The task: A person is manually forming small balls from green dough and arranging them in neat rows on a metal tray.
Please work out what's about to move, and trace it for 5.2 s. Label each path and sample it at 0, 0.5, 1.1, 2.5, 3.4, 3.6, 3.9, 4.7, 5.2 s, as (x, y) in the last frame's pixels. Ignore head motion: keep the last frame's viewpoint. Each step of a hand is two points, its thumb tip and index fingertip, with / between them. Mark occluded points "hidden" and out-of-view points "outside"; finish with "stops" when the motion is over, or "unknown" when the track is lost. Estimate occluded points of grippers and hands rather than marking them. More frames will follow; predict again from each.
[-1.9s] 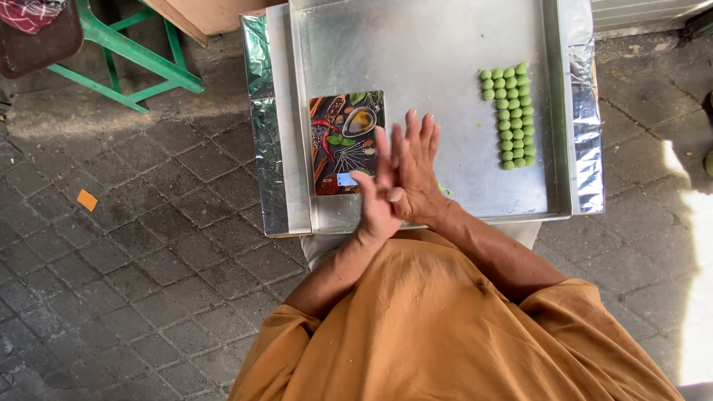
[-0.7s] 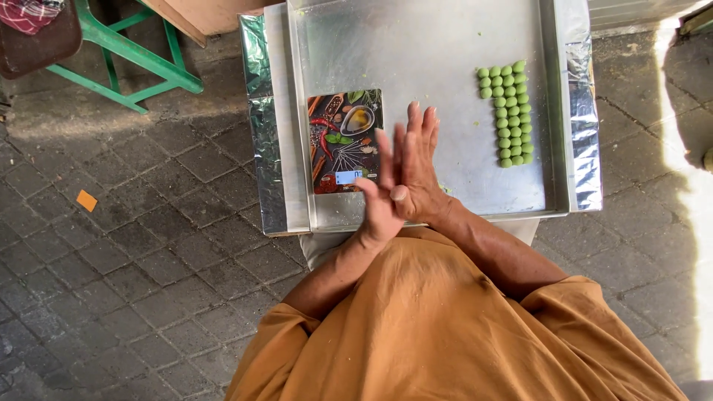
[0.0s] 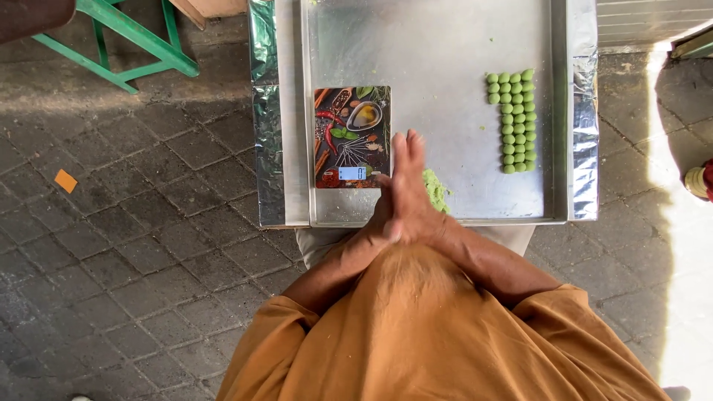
small green dough ball: hidden hidden hidden hidden hidden hidden (393, 179) (413, 176) hidden
left hand: (390, 222)/(388, 168) (369, 174)/(398, 126) (373, 170)/(408, 130) (399, 186)/(395, 141) (355, 167)/(402, 125) (361, 154)/(411, 128) (344, 145)/(387, 122) (358, 143)/(405, 115) (356, 167)/(387, 150)
right hand: (386, 232)/(382, 167) (405, 199)/(416, 135) (400, 237)/(396, 162) (399, 202)/(402, 139) (389, 202)/(383, 141) (381, 222)/(368, 163) (421, 158)/(413, 125) (408, 182)/(410, 165) (508, 134)/(518, 120)

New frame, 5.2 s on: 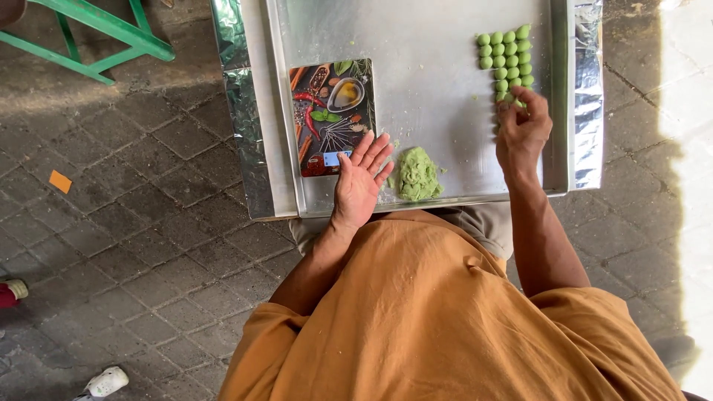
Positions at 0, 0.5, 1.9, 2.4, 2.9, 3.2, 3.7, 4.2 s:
small piece of green dough: hidden hidden hidden hidden hidden (454, 147) (417, 169) (416, 162)
left hand: (337, 154)/(369, 131) (340, 161)/(368, 140) (419, 186)/(419, 176) (425, 190)/(415, 182) (425, 190)/(414, 182) (424, 191)/(413, 178) (419, 175)/(420, 157) (410, 169)/(411, 162)
right hand: (501, 103)/(511, 87) (492, 78)/(494, 72) (422, 169)/(411, 162) (432, 162)/(425, 154) (432, 161)/(427, 149) (452, 150)/(456, 140) (422, 163)/(420, 162) (424, 164)/(421, 159)

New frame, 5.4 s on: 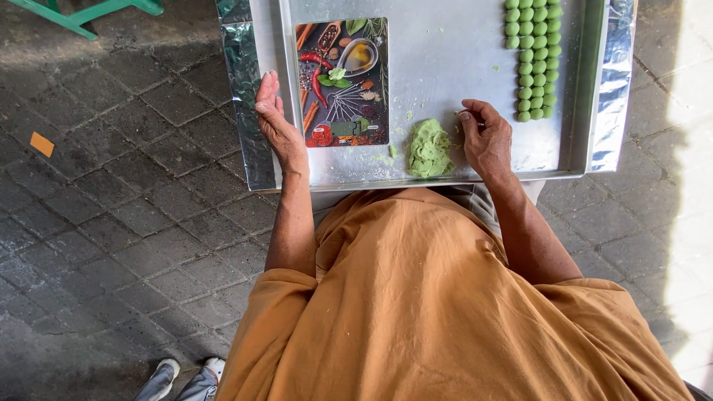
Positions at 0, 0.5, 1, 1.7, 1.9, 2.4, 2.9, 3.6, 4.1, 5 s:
small piece of green dough: (336, 74) (336, 74) (336, 71) (410, 152) (412, 154) (411, 158) (427, 165) (420, 148) (406, 158) (425, 163)
left hand: (259, 106)/(270, 75) (269, 103)/(282, 75) (340, 86)/(332, 63) (407, 154)/(408, 132) (413, 163)/(417, 144) (412, 154)/(409, 147) (420, 157)/(427, 173) (417, 154)/(417, 134) (401, 160)/(404, 158) (418, 163)/(417, 152)
right hand: (465, 114)/(464, 102) (465, 113)/(461, 105) (466, 111)/(461, 103) (410, 154)/(409, 142) (419, 154)/(423, 144) (418, 158)/(415, 155) (423, 171)/(423, 160) (422, 151)/(417, 145) (409, 161)/(405, 153) (422, 167)/(424, 159)

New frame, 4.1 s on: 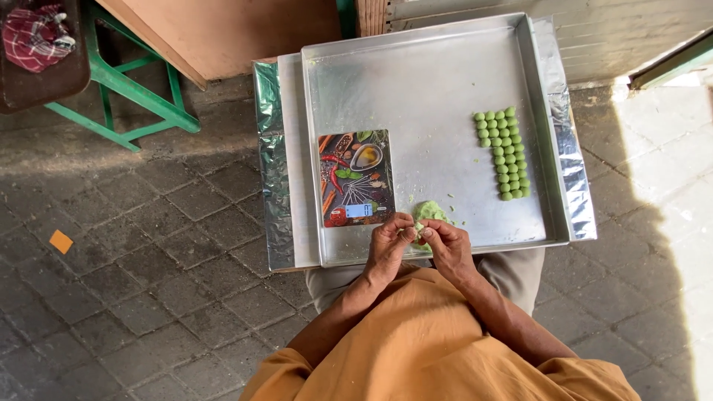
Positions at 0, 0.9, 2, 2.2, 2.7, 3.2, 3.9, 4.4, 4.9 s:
small piece of green dough: (419, 227) (436, 229) (429, 228) (428, 230) (436, 221) stops
left hand: (415, 229)/(416, 228) (430, 230)/(428, 222) (422, 224)/(429, 229) (425, 225)/(426, 233) (429, 214)/(433, 219) (430, 214)/(443, 232) (440, 220)/(441, 217) (437, 220)/(435, 216) (434, 215)/(437, 222)
right hand: (421, 230)/(417, 224) (434, 232)/(435, 225) (436, 227)/(433, 226) (432, 228)/(435, 221) (432, 226)/(433, 222) (433, 228)/(434, 214) (441, 222)/(446, 211) (434, 228)/(436, 218) (434, 228)/(444, 208)

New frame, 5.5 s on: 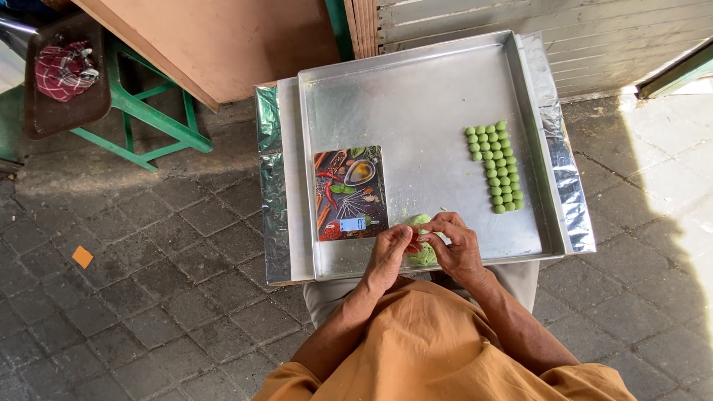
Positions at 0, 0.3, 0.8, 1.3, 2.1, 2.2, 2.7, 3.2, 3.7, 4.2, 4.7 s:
left hand: (412, 228)/(424, 230) (412, 230)/(414, 226) (410, 225)/(413, 223) (413, 228)/(417, 224) (416, 229)/(421, 229) (414, 229)/(420, 231) (421, 234)/(422, 226) (417, 232)/(416, 226) (423, 235)/(429, 234) (434, 234)/(425, 220) (423, 240)/(425, 240)

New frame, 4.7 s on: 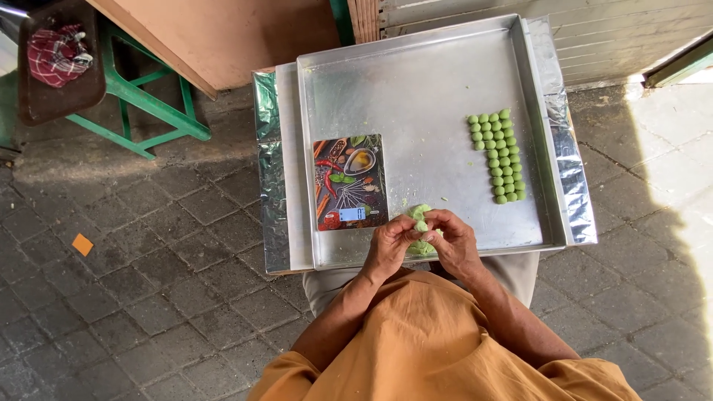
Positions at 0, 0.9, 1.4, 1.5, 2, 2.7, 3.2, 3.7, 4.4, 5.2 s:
left hand: (422, 231)/(424, 231) (408, 227)/(414, 222) (413, 227)/(416, 210) (418, 230)/(422, 216) (405, 217)/(413, 229) (416, 220)/(418, 220) (419, 222)/(422, 221) (410, 223)/(420, 237) (423, 223)/(426, 231) (416, 217)/(424, 224)
right hand: (422, 233)/(427, 216) (419, 229)/(423, 217) (417, 226)/(409, 225) (423, 224)/(416, 230) (417, 229)/(420, 223) (428, 222)/(425, 210) (422, 226)/(419, 235) (415, 231)/(419, 214) (418, 234)/(424, 227) (428, 223)/(428, 220)

